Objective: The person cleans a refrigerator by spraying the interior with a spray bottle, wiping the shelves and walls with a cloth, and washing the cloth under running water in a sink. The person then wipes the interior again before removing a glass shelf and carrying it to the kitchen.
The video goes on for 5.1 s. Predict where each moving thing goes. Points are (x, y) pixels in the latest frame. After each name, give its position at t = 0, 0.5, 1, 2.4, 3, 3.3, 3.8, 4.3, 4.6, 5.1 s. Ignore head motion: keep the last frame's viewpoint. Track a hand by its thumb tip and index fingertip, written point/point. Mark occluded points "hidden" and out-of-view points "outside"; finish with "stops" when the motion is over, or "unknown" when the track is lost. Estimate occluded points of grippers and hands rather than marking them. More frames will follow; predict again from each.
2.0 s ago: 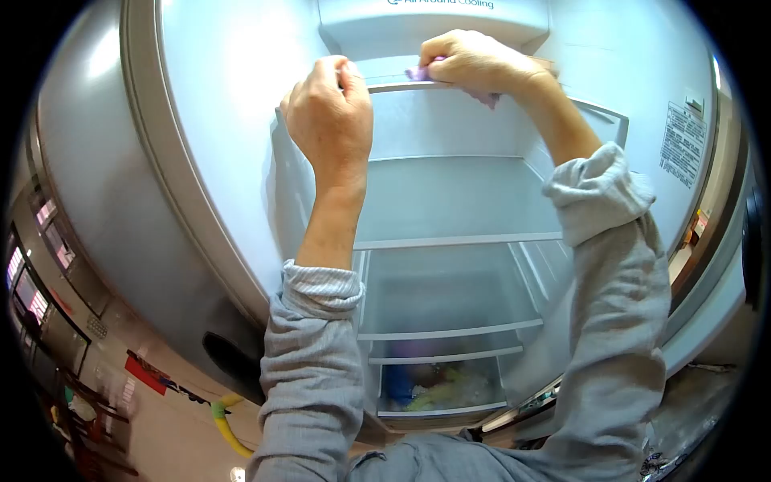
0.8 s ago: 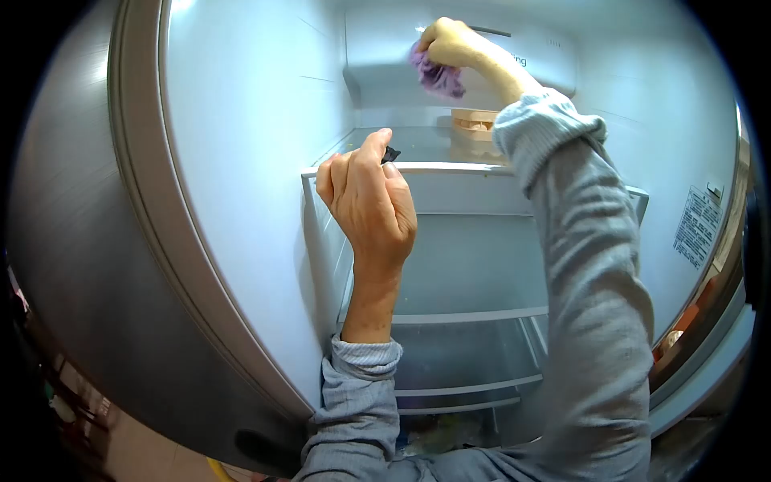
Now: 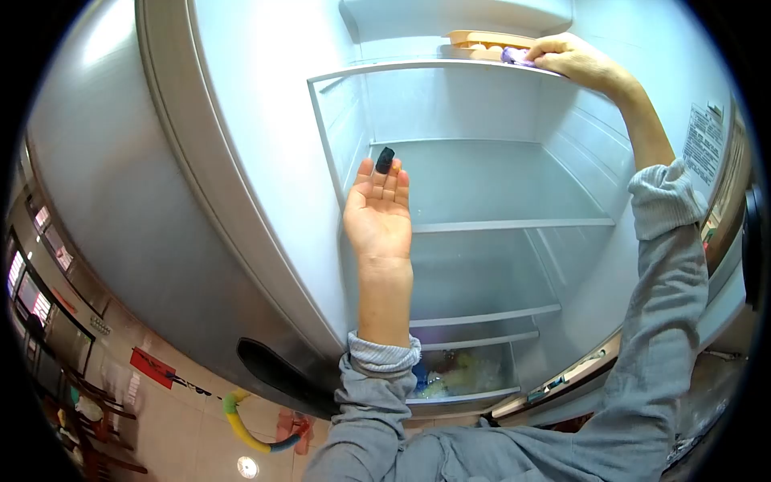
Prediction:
purple cleaning cloth: (517, 57) (547, 61) (440, 53) (400, 192) (449, 140) (602, 73) (375, 55) (407, 130) (575, 118) (494, 152)
left hand: (367, 180)/(371, 164) (383, 194)/(379, 172) (388, 190)/(385, 171) (391, 244)/(415, 233) (408, 250)/(426, 243) (408, 191)/(437, 181) (374, 99)/(411, 90) (362, 119)/(389, 99) (383, 194)/(406, 183) (381, 239)/(400, 229)
right hand: (531, 62)/(529, 64) (570, 68)/(564, 71) (435, 36)/(426, 44) (407, 195)/(390, 192) (495, 124)/(455, 107) (610, 58)/(601, 51) (386, 42)/(382, 53) (430, 105)/(417, 96) (592, 103)/(591, 96) (487, 126)/(497, 120)

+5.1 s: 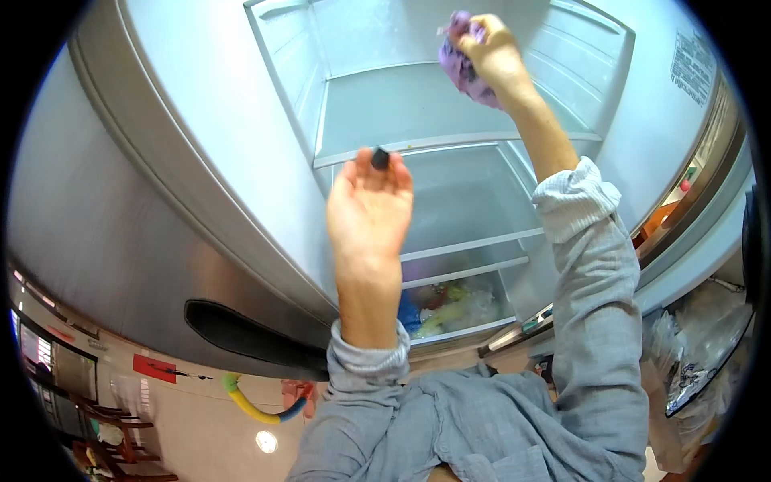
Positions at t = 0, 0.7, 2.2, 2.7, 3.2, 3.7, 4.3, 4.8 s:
purple cleaning cloth: (464, 63) (425, 190) (417, 157) (451, 211) (404, 212) (388, 226) (450, 197) (498, 243)
left hand: (347, 166)/(367, 151) (390, 190)/(409, 181) (387, 274)/(395, 279) (407, 290)/(413, 298) (395, 288)/(402, 295) (375, 266)/(381, 267) (383, 252)/(394, 254) (390, 245)/(399, 252)
right hand: (453, 36)/(464, 31) (437, 191)/(422, 173) (411, 166)/(415, 156) (451, 226)/(446, 216) (407, 221)/(403, 216) (366, 234)/(360, 229) (453, 203)/(449, 201) (511, 239)/(506, 229)

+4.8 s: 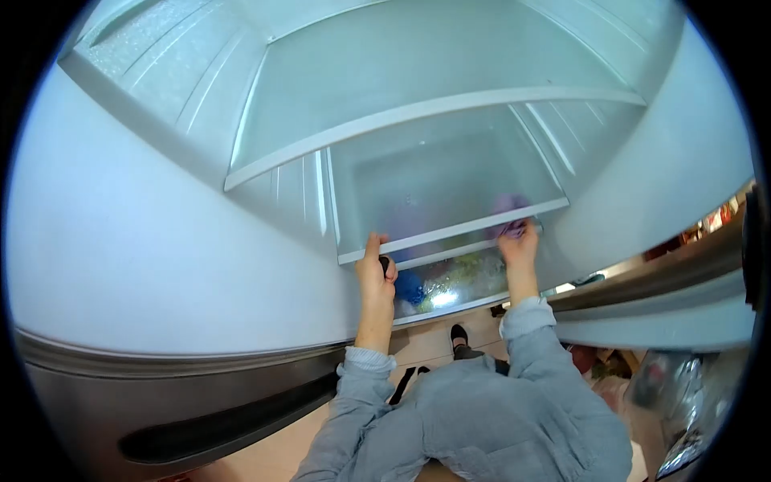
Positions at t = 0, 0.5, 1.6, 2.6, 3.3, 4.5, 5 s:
purple cleaning cloth: (510, 216) (395, 196) (491, 161) (450, 261) (423, 112) (436, 276) (476, 251)
left hand: (373, 233)/(385, 240) (372, 233)/(383, 245) (373, 236)/(383, 247) (373, 236)/(382, 247) (373, 236)/(384, 247) (413, 324)/(413, 326) (411, 298)/(409, 298)
right hand: (526, 211)/(520, 199) (422, 188)/(407, 183) (503, 152)/(495, 137) (469, 246)/(446, 238) (414, 127)/(415, 113) (420, 291)/(422, 273) (447, 253)/(448, 240)

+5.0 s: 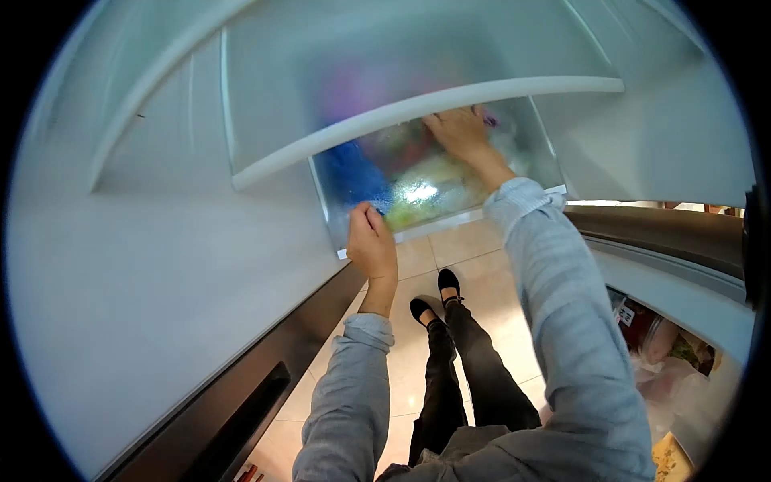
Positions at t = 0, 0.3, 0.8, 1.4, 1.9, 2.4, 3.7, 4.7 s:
purple cleaning cloth: (482, 118) (388, 161) hidden hidden (348, 133) (452, 95) (445, 129) (400, 143)
left hand: (369, 210)/(365, 209) (370, 212)/(368, 207) (376, 211)/(375, 207) (367, 205)/(365, 199) (340, 145)/(335, 139) (489, 111)/(485, 106) (485, 154)/(487, 145) (404, 161)/(410, 151)
right hand: (428, 122)/(427, 101) (399, 180)/(385, 171) (391, 93)/(391, 80) (463, 42)/(474, 34) (333, 116)/(331, 107) (475, 136)/(472, 111) (476, 168)/(479, 147) (421, 179)/(413, 157)

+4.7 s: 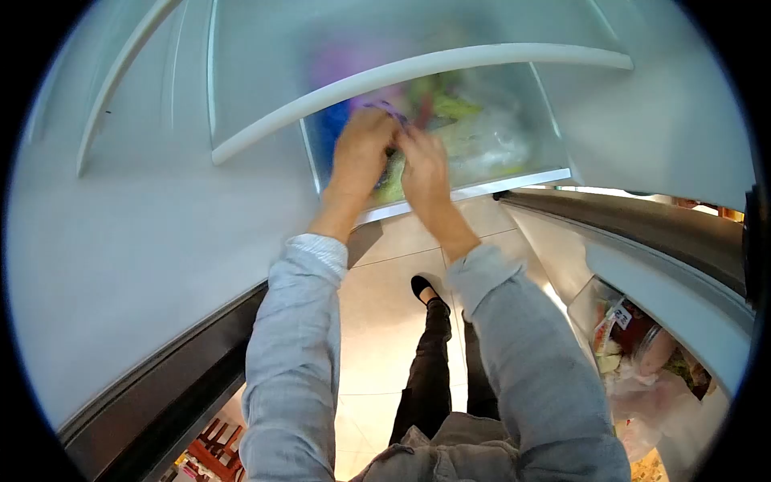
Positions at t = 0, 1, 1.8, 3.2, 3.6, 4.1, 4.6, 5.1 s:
purple cleaning cloth: (385, 114) (337, 123) (373, 167) (461, 164) (436, 189) (380, 198) (413, 274) (300, 435)
left hand: (389, 132)/(395, 123) (330, 130)/(321, 113) (368, 188)/(363, 167) (486, 190)/(488, 178) (445, 207)/(457, 200) (382, 205)/(378, 188) (413, 278)/(410, 242) (292, 443)/(280, 424)
right hand: (407, 151)/(399, 129) (353, 127)/(351, 119) (407, 172)/(386, 157) (504, 188)/(505, 172) (505, 187)/(501, 174) (502, 183)/(500, 172) (479, 243)/(474, 238) (339, 376)/(335, 366)

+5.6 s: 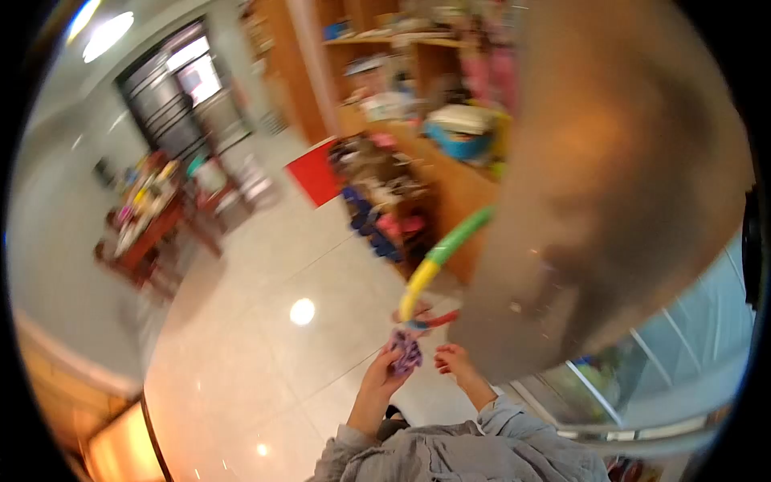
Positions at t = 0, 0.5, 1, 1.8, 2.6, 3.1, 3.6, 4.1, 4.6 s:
purple cleaning cloth: (405, 352) (274, 278) (221, 223) (233, 143) (228, 120) (226, 111) (215, 116) (210, 109) (203, 114)
left hand: (396, 353)/(398, 336) (267, 277)/(269, 272) (217, 223)/(217, 223) (230, 142)/(232, 143) (226, 119)/(227, 121) (224, 111)/(225, 112) (213, 116)/(213, 117) (209, 109)/(209, 110) (202, 114)/(202, 115)
right hand: (435, 354)/(434, 352) (328, 275)/(328, 275) (274, 192)/(273, 194) (291, 132)/(291, 133) (260, 105)/(261, 107) (259, 102)/(260, 104) (234, 103)/(234, 104) (238, 101)/(239, 102) (219, 103)/(219, 104)

